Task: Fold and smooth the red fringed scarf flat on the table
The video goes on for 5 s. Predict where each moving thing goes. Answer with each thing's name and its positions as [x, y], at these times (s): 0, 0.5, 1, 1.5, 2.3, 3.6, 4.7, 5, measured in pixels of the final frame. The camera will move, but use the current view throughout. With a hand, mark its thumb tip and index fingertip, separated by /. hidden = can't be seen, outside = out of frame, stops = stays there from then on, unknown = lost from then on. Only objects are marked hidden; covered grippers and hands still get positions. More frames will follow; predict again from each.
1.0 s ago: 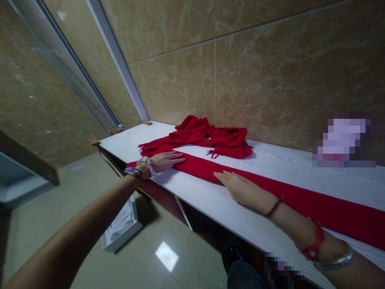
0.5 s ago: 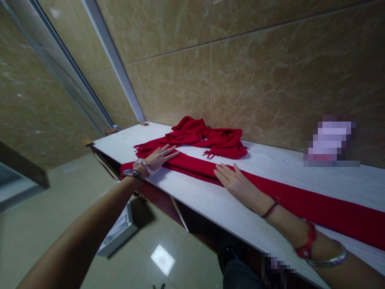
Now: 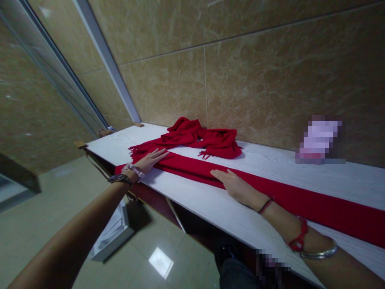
red fringed scarf (long strip): [259, 185] [260, 185] [260, 185] [264, 187] [266, 187] [247, 179] stops
left hand: [157, 164]/[170, 155] [154, 167]/[167, 162] [184, 169]/[192, 162] unknown
right hand: [227, 183]/[209, 175] [224, 185]/[208, 180] [217, 190]/[207, 182] [216, 193]/[207, 181] [221, 181]/[219, 168] outside outside outside/[377, 199]

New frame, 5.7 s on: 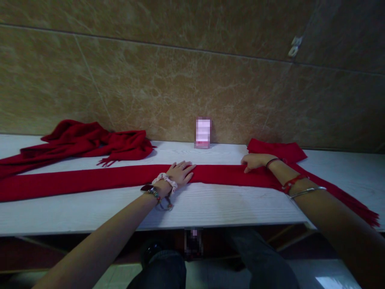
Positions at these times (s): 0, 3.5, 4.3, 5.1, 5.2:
red fringed scarf (long strip): [137, 175] [147, 179] [153, 176] [156, 173] [161, 173]
left hand: [192, 173]/[195, 166] [107, 168]/[110, 163] [174, 177]/[178, 169] [174, 170]/[180, 163] [211, 179]/[216, 170]
right hand: [246, 172]/[243, 170] [246, 172]/[246, 172] [271, 175]/[273, 173] [253, 174]/[247, 170] [251, 183]/[244, 175]

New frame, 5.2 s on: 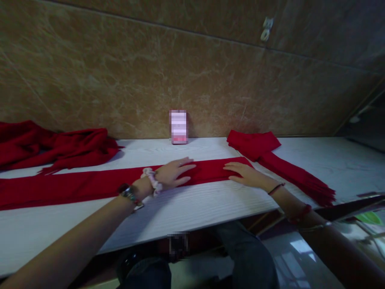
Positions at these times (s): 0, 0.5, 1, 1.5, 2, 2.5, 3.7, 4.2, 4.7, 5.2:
red fringed scarf (long strip): [123, 181] [129, 179] [122, 182] [122, 182] [124, 176] [123, 178] [122, 179] [121, 178] [116, 180] [114, 181]
left hand: [187, 179]/[193, 168] [201, 181]/[207, 174] [193, 178]/[207, 170] [196, 179]/[210, 173] [192, 173]/[203, 165] [192, 173]/[205, 167] [203, 188]/[212, 181] [203, 189]/[212, 184] [204, 186]/[212, 175] [203, 184]/[205, 172]
right hand: [230, 177]/[222, 170] [242, 173]/[235, 166] [246, 170]/[238, 166] [247, 170]/[240, 168] [245, 170]/[238, 168] [247, 173]/[242, 173] [252, 175]/[252, 178] [216, 170]/[213, 162] [246, 164]/[244, 157] [224, 170]/[219, 162]

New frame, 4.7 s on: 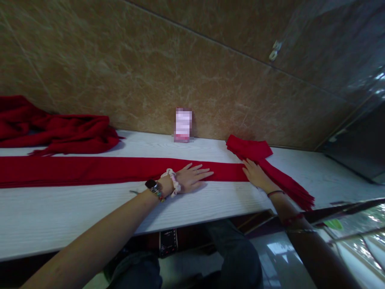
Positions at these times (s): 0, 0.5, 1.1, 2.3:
left hand: [204, 184]/[212, 174] [203, 182]/[205, 171] [201, 178]/[202, 167] [181, 180]/[186, 170]
right hand: [242, 167]/[240, 161] [223, 171]/[217, 163] [216, 170]/[211, 161] [207, 178]/[199, 171]

